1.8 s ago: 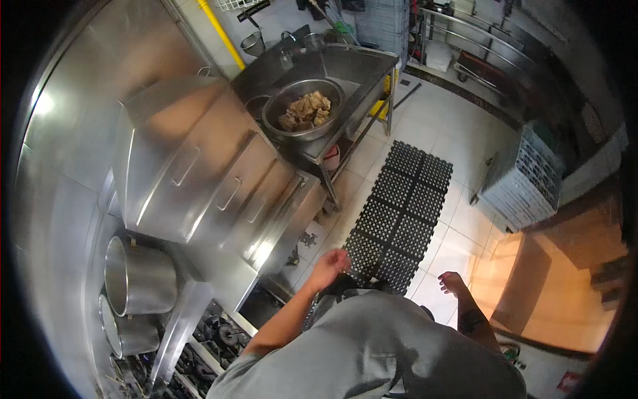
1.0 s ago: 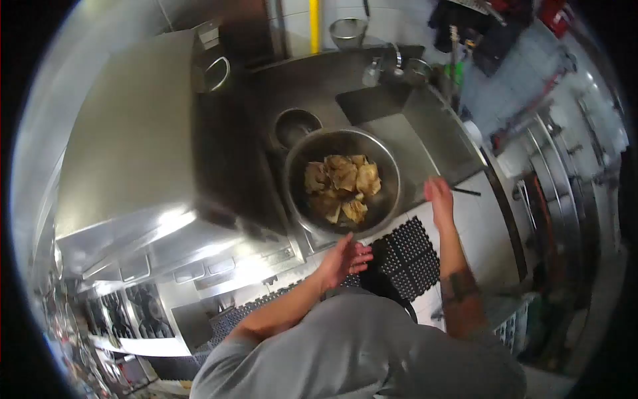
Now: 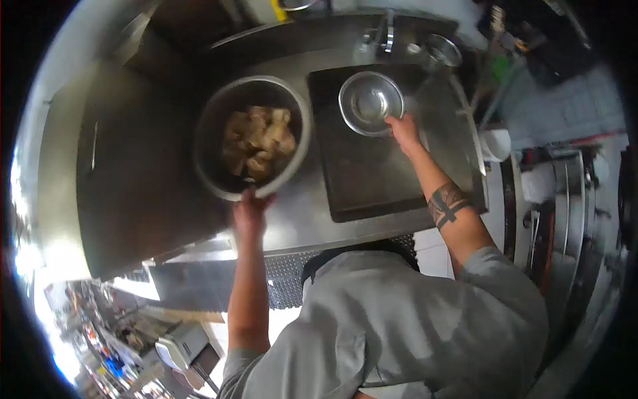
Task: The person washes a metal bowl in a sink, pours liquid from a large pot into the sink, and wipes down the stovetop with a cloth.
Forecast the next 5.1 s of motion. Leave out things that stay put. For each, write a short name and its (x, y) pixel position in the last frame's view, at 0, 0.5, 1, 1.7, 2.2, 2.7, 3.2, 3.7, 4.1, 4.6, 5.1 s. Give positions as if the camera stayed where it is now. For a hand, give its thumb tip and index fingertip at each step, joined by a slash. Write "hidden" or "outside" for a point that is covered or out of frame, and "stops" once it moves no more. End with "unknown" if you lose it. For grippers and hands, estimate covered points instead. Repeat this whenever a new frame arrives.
large steel bowl of meat: (253, 139) (250, 98) stops
small steel bowl: (371, 103) (394, 146) (380, 124) (374, 131) (380, 92) (380, 118) (380, 134) (367, 142) (370, 141) (369, 145) (368, 160)
small steel bowl: (371, 104) (391, 148) (378, 128) (373, 134) (367, 124) (359, 112) stops
blue-green scouring pad: hidden (440, 56) (440, 56) (440, 56) (418, 72) (392, 92) (364, 115) (372, 138) (378, 149) (385, 163) (405, 142)
left hand: (270, 196)/(257, 189) (368, 121)/(365, 110) (391, 57)/(389, 40) (362, 141)/(356, 146) (377, 94)/(378, 80) (363, 114)/(353, 116) (363, 130)/(356, 129) (352, 145)/(344, 141) (372, 140)/(375, 139) (365, 141)/(358, 149) (362, 127)/(359, 120)
right hand: (388, 118)/(388, 118) (407, 154)/(413, 147) (390, 132)/(393, 131) (395, 62)/(391, 60) (437, 42)/(438, 38) (377, 124)/(373, 122) (377, 127)/(369, 121) (376, 152)/(376, 149) (380, 138)/(368, 144) (386, 149)/(378, 152) (408, 134)/(403, 139)

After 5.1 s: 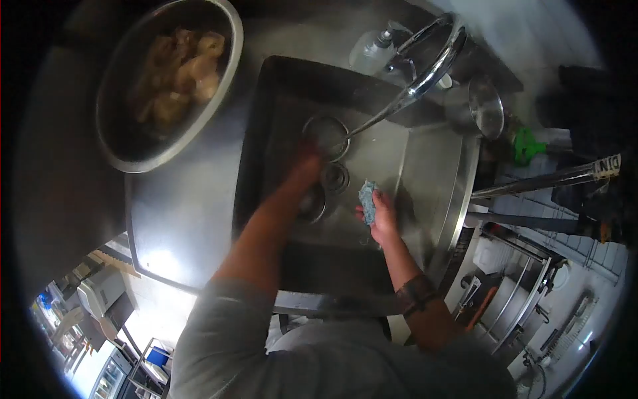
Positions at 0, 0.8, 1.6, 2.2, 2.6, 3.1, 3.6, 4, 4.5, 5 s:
small steel bowl: (310, 203) (310, 203) (310, 203) (310, 203) (310, 203) (307, 202) (376, 134) (349, 155) (354, 148) (376, 128)
small steel bowl: (326, 138) (373, 156) (344, 201) (360, 141) (345, 132) (343, 141) (430, 163) (435, 189) (355, 138) hidden
blue-green scouring pad: (368, 201) (389, 157) (335, 208) (504, 121) hidden hidden hidden hidden hidden hidden
left hand: (321, 153)/(323, 141) (357, 131)/(356, 126) (334, 183)/(334, 179) (328, 117)/(336, 116) (324, 118)/(332, 122) (294, 190)/(285, 183) (365, 121)/(349, 115) (327, 135)/(325, 115) (327, 128)/(343, 127) (370, 99)/(362, 92)
right hand: (377, 191)/(368, 191) (391, 163)/(391, 153) (338, 206)/(335, 198) (374, 112)/(367, 107) (364, 155)/(360, 142) (341, 95)/(344, 100) (438, 156)/(438, 146) (439, 187)/(432, 178) (362, 164)/(355, 156) (349, 78)/(343, 78)

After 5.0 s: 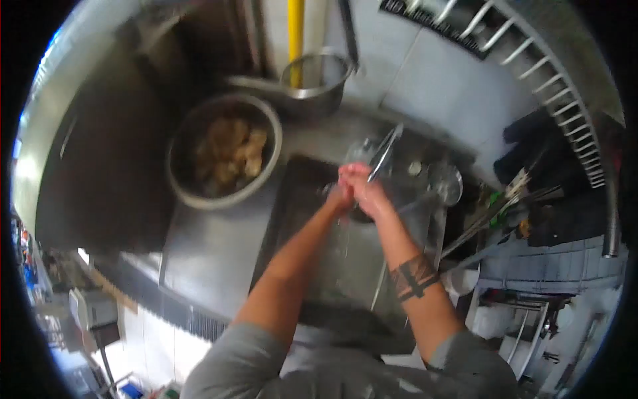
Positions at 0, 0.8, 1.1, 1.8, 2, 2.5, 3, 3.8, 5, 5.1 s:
small steel bowl: (359, 201) (327, 274) (356, 295) (204, 356) (132, 313) (88, 330) (65, 301) (46, 302) hidden hidden
small steel bowl: hidden hidden (383, 241) (234, 333) (139, 307) (82, 331) (62, 302) hidden hidden hidden
left hand: (359, 185)/(355, 181) (332, 277)/(340, 265) (229, 372)/(217, 362) (147, 358)/(148, 355) (121, 348)/(124, 344) (87, 341)/(88, 340) (65, 308)/(66, 308) (42, 298)/(43, 298) (54, 240)/(56, 238) (56, 230)/(58, 229)
right hand: (343, 172)/(341, 172) (351, 273)/(353, 247) (392, 260)/(394, 245) (241, 345)/(242, 335) (143, 313)/(145, 308) (69, 320)/(74, 318) (97, 277)/(98, 276) (70, 250)/(72, 249) (85, 272)/(87, 277) (74, 254)/(76, 260)

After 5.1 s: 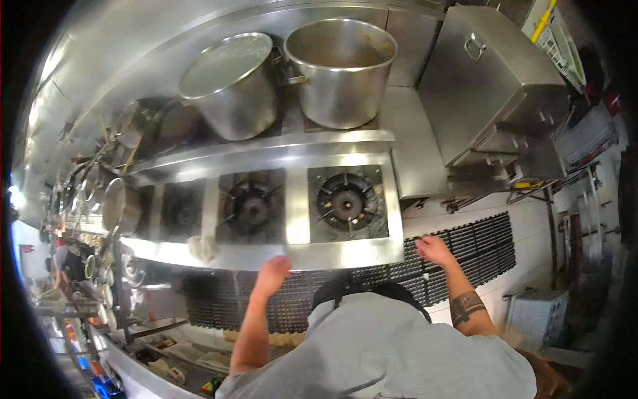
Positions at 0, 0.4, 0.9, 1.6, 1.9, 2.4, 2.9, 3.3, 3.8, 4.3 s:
large steel stockpot: (340, 72) (340, 72) (338, 66) (362, 143) (394, 237) (479, 259) (543, 232) (568, 214) (578, 186) (575, 152)
left hand: (288, 264)/(287, 261) (288, 101)/(292, 103) (288, 74)/(294, 72) (282, 157)/(286, 153) (326, 282)/(326, 270) (463, 282)/(448, 281) (544, 217)/(535, 221) (558, 191)/(556, 202) (568, 160)/(566, 174) (572, 135)/(568, 141)
right hand: (417, 243)/(420, 251) (418, 87)/(409, 96) (384, 30)/(378, 38) (438, 87)/(425, 102) (477, 185)/(465, 197) (534, 234)/(523, 238) (576, 224)/(569, 228) (591, 201)/(586, 204) (595, 176)/(591, 180) (593, 136)/(588, 139)

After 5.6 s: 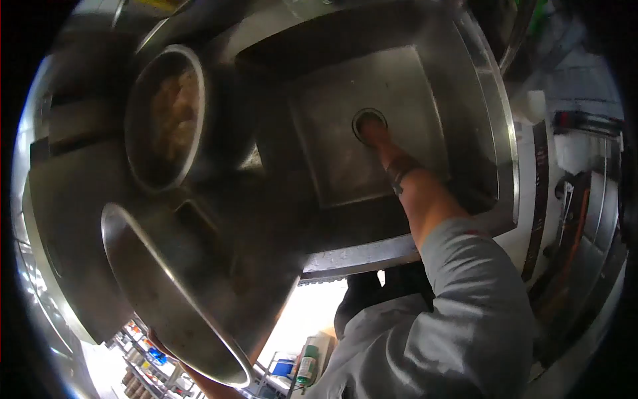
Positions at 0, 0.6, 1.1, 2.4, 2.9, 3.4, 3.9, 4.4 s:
large steel stockpot: (199, 289) (198, 290) (195, 290) (192, 294) (188, 269) (204, 264) (184, 270) (189, 322)
left hand: (155, 329)/(160, 314) (166, 324)/(169, 310) (171, 321)/(172, 306) (179, 321)/(172, 307) (190, 290)/(172, 275) (201, 291)/(174, 277) (168, 319)/(147, 317) (152, 333)/(158, 307)
right hand: (364, 128)/(364, 123) (358, 133)/(360, 131) (360, 129)/(361, 129) (359, 131)/(360, 130) (411, 148)/(405, 144) outside (453, 327)/(460, 306) (172, 324)/(188, 271)

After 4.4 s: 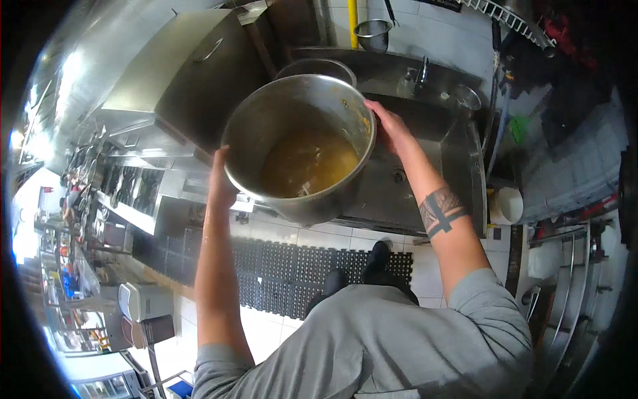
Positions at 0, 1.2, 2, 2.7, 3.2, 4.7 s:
large steel stockpot: (300, 148) (482, 213) (487, 215) (489, 209) (489, 204) (293, 145)
left hand: (225, 150)/(242, 149) (405, 176)/(423, 195) (414, 193)/(430, 213) (420, 198)/(430, 210) (420, 202)/(431, 221) (236, 258)/(238, 260)
right hand: (369, 102)/(361, 111) (514, 134)/(512, 146) (504, 139)/(504, 152) (496, 129)/(500, 138) (486, 117)/(494, 124) (390, 182)/(387, 194)

